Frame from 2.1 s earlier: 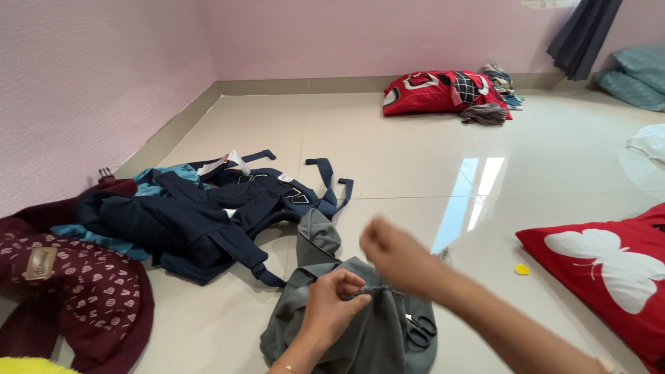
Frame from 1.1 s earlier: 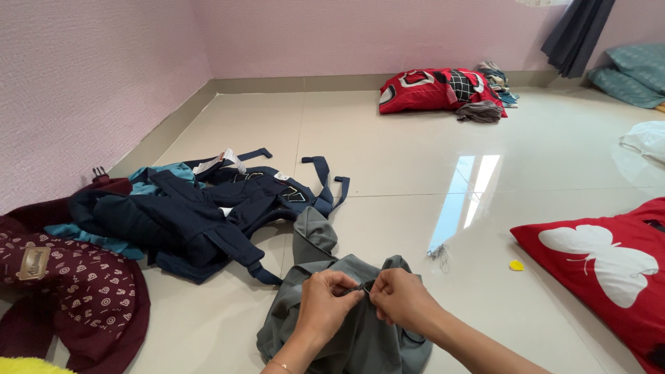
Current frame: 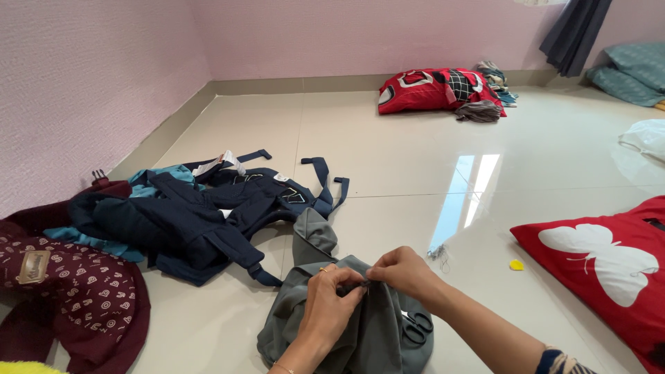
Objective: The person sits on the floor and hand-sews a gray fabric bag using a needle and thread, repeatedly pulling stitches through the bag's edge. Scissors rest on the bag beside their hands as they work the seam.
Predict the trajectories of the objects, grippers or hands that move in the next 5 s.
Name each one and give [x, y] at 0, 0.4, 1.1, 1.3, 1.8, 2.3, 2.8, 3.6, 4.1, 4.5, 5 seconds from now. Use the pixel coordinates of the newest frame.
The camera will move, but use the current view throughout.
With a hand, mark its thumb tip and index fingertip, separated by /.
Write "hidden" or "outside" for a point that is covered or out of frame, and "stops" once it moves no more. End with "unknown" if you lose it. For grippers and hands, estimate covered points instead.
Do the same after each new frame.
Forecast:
sewing needle with thread: [368, 282] [375, 272] [376, 215] [377, 276] [371, 290] [369, 289] [373, 286] [375, 278] [386, 225] [393, 179] [373, 291]
right hand: [371, 272]/[375, 278] [378, 259]/[379, 266] [375, 205]/[379, 216] [381, 272]/[381, 274] [377, 294]/[382, 301] [376, 290]/[382, 301] [376, 285]/[379, 290] [372, 272]/[372, 284] [388, 213]/[387, 224] [393, 172]/[391, 183] [384, 293]/[382, 300]

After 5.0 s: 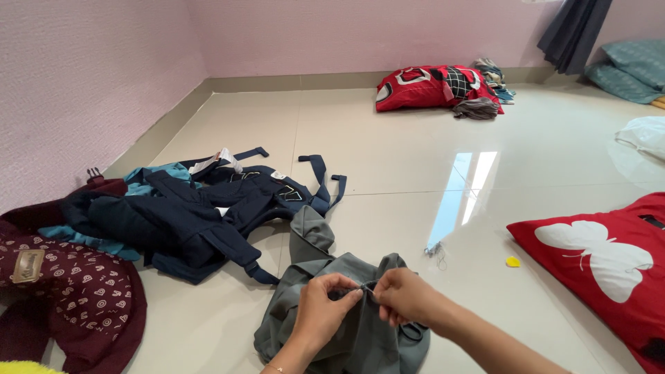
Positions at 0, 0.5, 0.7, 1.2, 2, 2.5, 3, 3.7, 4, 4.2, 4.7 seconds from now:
sewing needle with thread: [369, 290] [368, 291] [368, 292] [366, 290] [376, 268] [360, 242] [355, 238] [364, 260] stops
left hand: [359, 292]/[354, 289] [360, 290]/[355, 288] [360, 291]/[356, 288] [361, 289]/[357, 288] [361, 291]/[351, 271] [355, 257]/[368, 260] [368, 268]/[366, 273] [358, 263]/[355, 254] [360, 265]/[356, 255] stops
right hand: [380, 292]/[378, 299] [373, 292]/[376, 302] [372, 291]/[376, 301] [372, 290]/[373, 300] [379, 263]/[382, 271] [367, 245]/[370, 244] [354, 237]/[359, 240] [369, 259]/[370, 266] [368, 261]/[369, 253] [366, 261]/[367, 247] [364, 261]/[359, 251]

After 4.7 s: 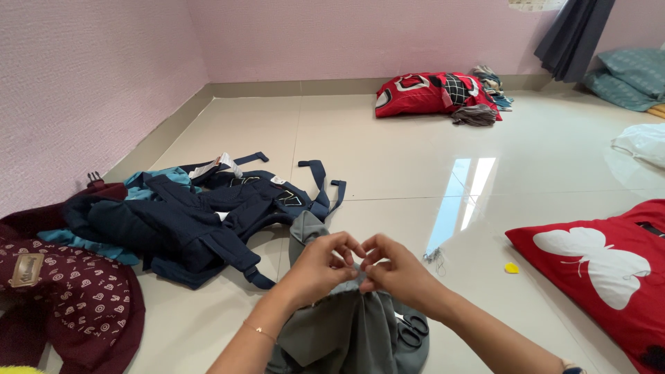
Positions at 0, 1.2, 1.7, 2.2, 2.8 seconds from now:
sewing needle with thread: [363, 268] [377, 269] [387, 255] [365, 288] [367, 291]
left hand: [359, 274]/[362, 258] [370, 292]/[367, 283] [366, 288]/[365, 281] [361, 290]/[353, 284] [364, 295]/[361, 292]
right hand: [365, 265]/[360, 255] [381, 264]/[383, 275] [386, 250]/[387, 262] [369, 293]/[373, 298] [372, 293]/[375, 295]

